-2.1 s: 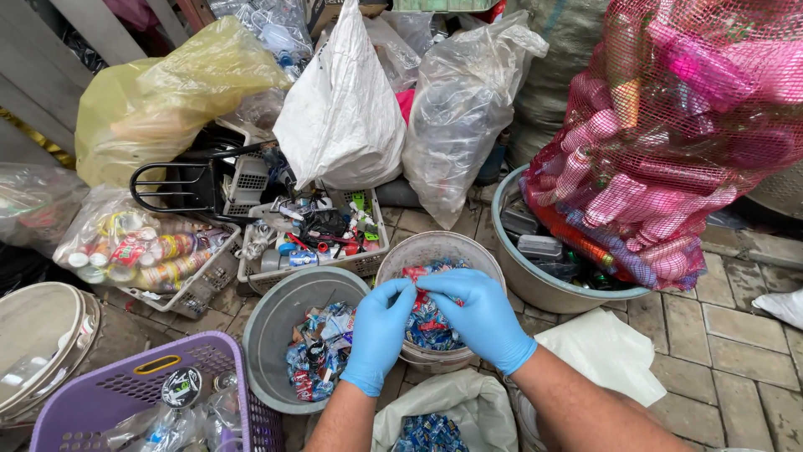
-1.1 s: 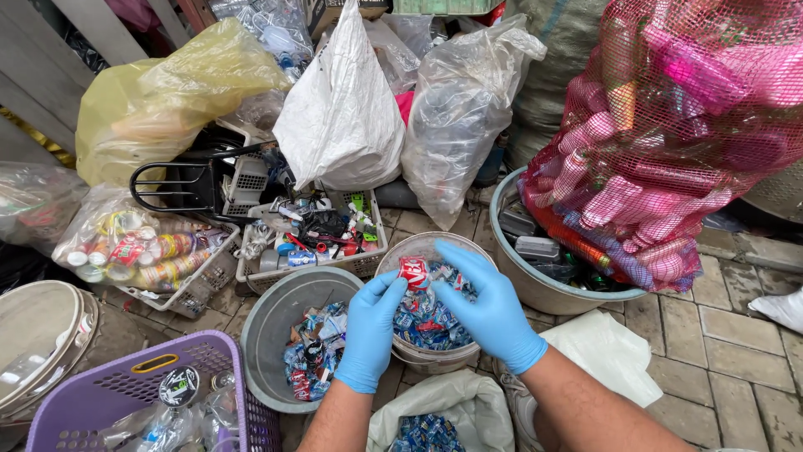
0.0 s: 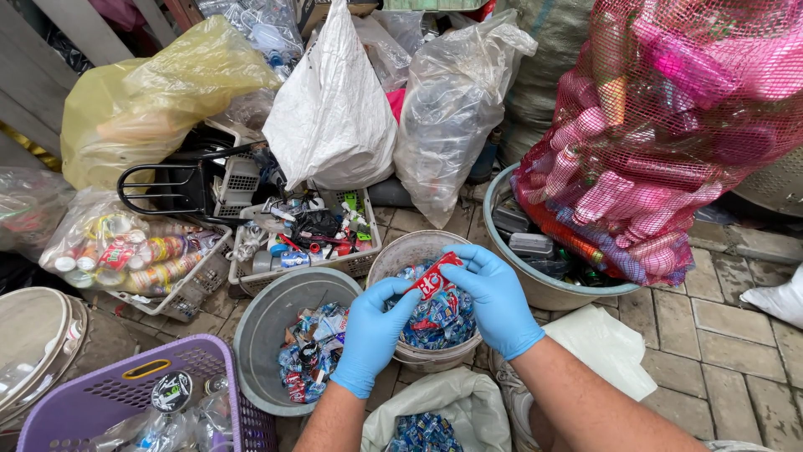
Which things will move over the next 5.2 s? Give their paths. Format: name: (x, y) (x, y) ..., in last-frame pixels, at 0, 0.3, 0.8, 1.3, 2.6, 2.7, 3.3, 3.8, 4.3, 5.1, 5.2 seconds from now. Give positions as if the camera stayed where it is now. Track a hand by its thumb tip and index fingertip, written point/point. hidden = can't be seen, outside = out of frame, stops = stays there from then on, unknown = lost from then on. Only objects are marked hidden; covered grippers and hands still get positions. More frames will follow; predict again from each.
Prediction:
small red plastic label: (432, 279) (430, 277) (429, 277) (425, 286) (419, 303) (418, 303) (410, 292) (415, 295) (418, 300) (421, 286) (422, 284)
left hand: (418, 293)/(421, 293) (416, 292)/(417, 291) (415, 290)/(415, 287) (421, 301)/(408, 266) (415, 305)/(417, 304) (410, 302)/(413, 301) (407, 293)/(413, 280) (406, 290)/(411, 278) (404, 292)/(417, 285) (423, 299)/(423, 281) (422, 298)/(422, 279)
right hand: (441, 271)/(443, 251) (443, 267)/(443, 256) (449, 263)/(448, 256) (436, 279)/(438, 263) (428, 303)/(422, 305) (427, 301)/(423, 304) (423, 293)/(420, 265) (420, 285)/(418, 273) (422, 288)/(413, 284) (420, 286)/(419, 272) (422, 284)/(421, 272)

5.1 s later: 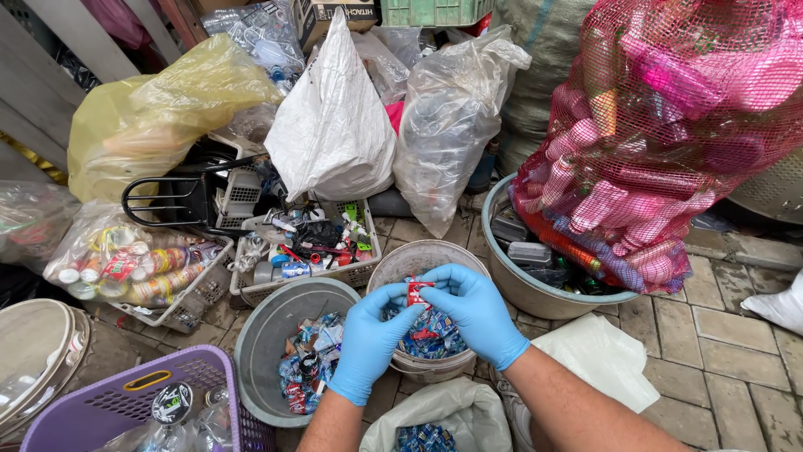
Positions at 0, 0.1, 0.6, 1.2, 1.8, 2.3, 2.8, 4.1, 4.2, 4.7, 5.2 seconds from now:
small red plastic label: (419, 294) (420, 291) (411, 293) (411, 297) (416, 313) (416, 318) (427, 307) (420, 362) (418, 400) outside outside
left hand: (422, 307)/(422, 288) (420, 305)/(420, 286) (406, 294)/(413, 283) (408, 299)/(413, 292) (409, 303)/(415, 301) (408, 302)/(412, 300) (414, 304)/(417, 289) (399, 346)/(394, 341) (396, 335)/(391, 328) (398, 338)/(392, 331) (374, 321)/(374, 315)
right hand: (418, 293)/(418, 280) (420, 291)/(420, 279) (424, 289)/(424, 279) (417, 303)/(414, 286) (421, 300)/(420, 300) (422, 302)/(420, 294) (433, 291)/(433, 296) (419, 346)/(422, 348) (411, 376)/(420, 382) outside (392, 332)/(391, 339)

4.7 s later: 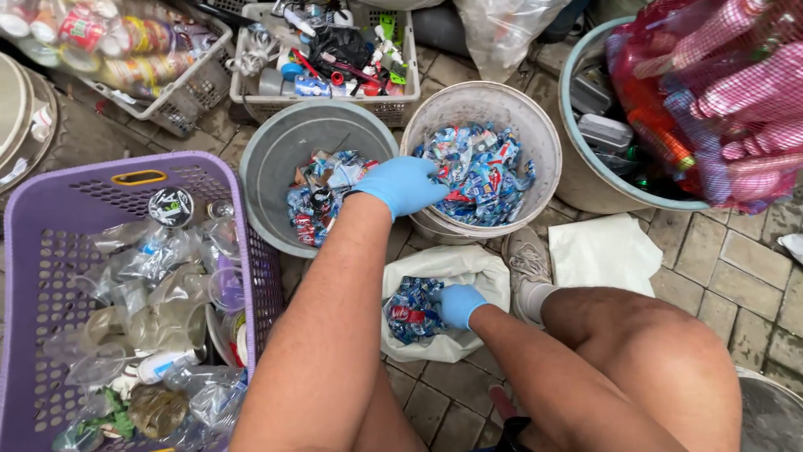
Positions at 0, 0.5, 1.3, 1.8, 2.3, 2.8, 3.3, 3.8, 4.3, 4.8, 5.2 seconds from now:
blue plastic label: hidden hidden hidden (517, 138) (498, 140) (500, 128) (498, 118) (515, 120) (501, 124) (486, 117) (490, 119)
left hand: (450, 188)/(437, 179) (434, 160)/(426, 155) (421, 164)/(414, 161) (467, 160)/(439, 110) (518, 186)/(476, 73) (493, 128)/(497, 120) (487, 113)/(487, 111) (504, 131)/(507, 127) (489, 115)/(484, 116) (468, 93)/(464, 96) (468, 90)/(462, 92)
right hand: (436, 304)/(437, 307) (449, 179)/(443, 187) (496, 173)/(497, 168) (522, 134)/(514, 116) (523, 139)/(523, 125) (512, 127)/(511, 112) (516, 129)/(514, 119) (510, 142)/(504, 110) (514, 148)/(523, 85) (497, 143)/(504, 146) (495, 149)/(520, 83)

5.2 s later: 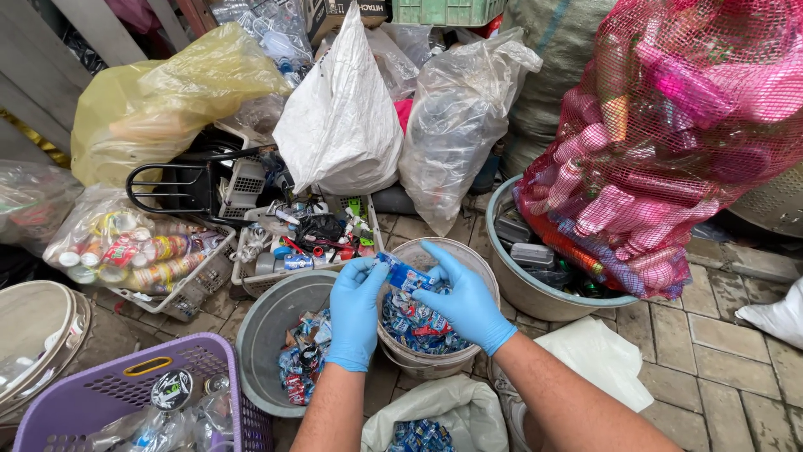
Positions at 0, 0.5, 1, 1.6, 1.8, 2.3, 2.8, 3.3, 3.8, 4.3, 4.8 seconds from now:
blue plastic label: (405, 276) (411, 286) (416, 287) (417, 275) (407, 276) (402, 280) (404, 285) (423, 276) (422, 288) (425, 299) (425, 292)
left hand: (385, 262)/(382, 263) (412, 277)/(403, 271) (415, 277)/(408, 272) (415, 275)/(411, 269) (402, 269)/(400, 263) (390, 266)/(389, 262) (390, 265)/(392, 266) (418, 281)/(406, 260) (405, 278)/(418, 271) (410, 281)/(426, 272) (415, 279)/(420, 273)
right hand: (415, 295)/(421, 249) (414, 287)/(414, 280) (414, 281)/(415, 281) (405, 285)/(410, 275) (408, 293)/(411, 290) (408, 299)/(407, 292) (404, 322)/(406, 290) (421, 279)/(421, 272) (433, 270)/(421, 265) (424, 283)/(420, 278) (427, 276)/(423, 270)

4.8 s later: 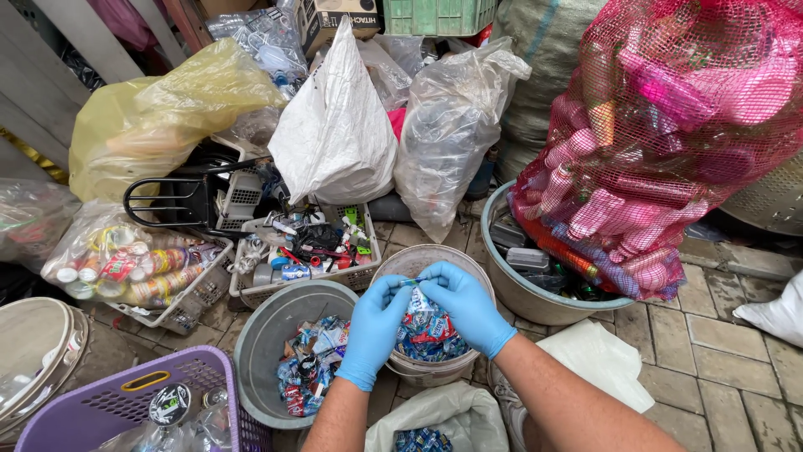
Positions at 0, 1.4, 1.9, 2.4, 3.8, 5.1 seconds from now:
blue plastic label: (419, 299) (411, 294) (411, 291) (413, 288) (413, 295) (426, 333)
left hand: (408, 287)/(414, 281) (403, 287)/(408, 281) (408, 285)/(413, 273) (403, 282)/(407, 277) (410, 285)/(413, 278) (377, 288)/(379, 286)
right hand: (421, 283)/(417, 277) (422, 276)/(406, 281) (417, 291)/(411, 282) (417, 286)/(412, 275) (414, 289)/(412, 286) (426, 326)/(426, 328)

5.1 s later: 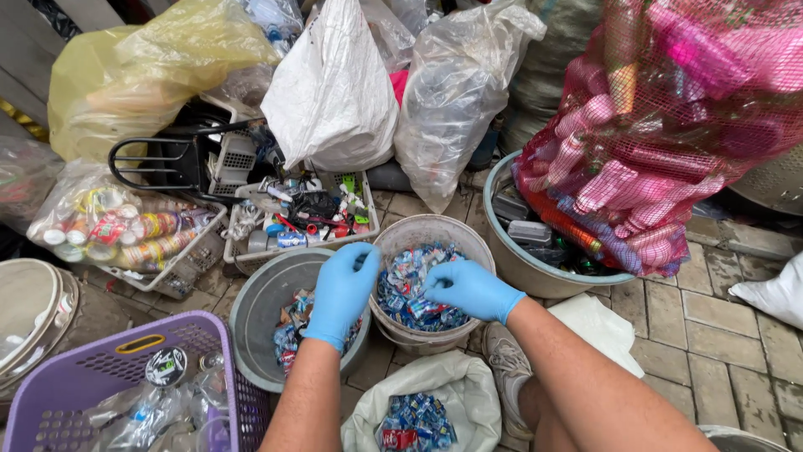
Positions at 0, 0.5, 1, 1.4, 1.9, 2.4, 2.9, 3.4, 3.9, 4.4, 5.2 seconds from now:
blue plastic label: (427, 301) (403, 381) (406, 411) (411, 407) stops
long crumpled red and clear plastic label: (422, 309) (422, 309) (422, 309) (422, 309) (422, 309) (422, 309) (421, 309) (425, 258) (443, 253) (441, 249) (440, 246)
left hand: (379, 254)/(381, 252) (408, 318)/(407, 309) (406, 322)/(400, 320) (409, 308)/(407, 295) (390, 296)/(391, 293) (396, 314)/(395, 307) (403, 317)/(400, 312) (411, 285)/(407, 269) (452, 264)/(425, 233) (442, 251)/(439, 249) (422, 258)/(416, 231)
right hand: (428, 294)/(428, 296) (401, 381)/(416, 381) (413, 425)/(416, 406) (405, 326)/(414, 329) (432, 307)/(430, 305) (448, 315)/(443, 305) (443, 308)/(444, 308) (452, 252)/(450, 248) (449, 256)/(436, 227) (461, 245)/(440, 220) (475, 244)/(450, 218)

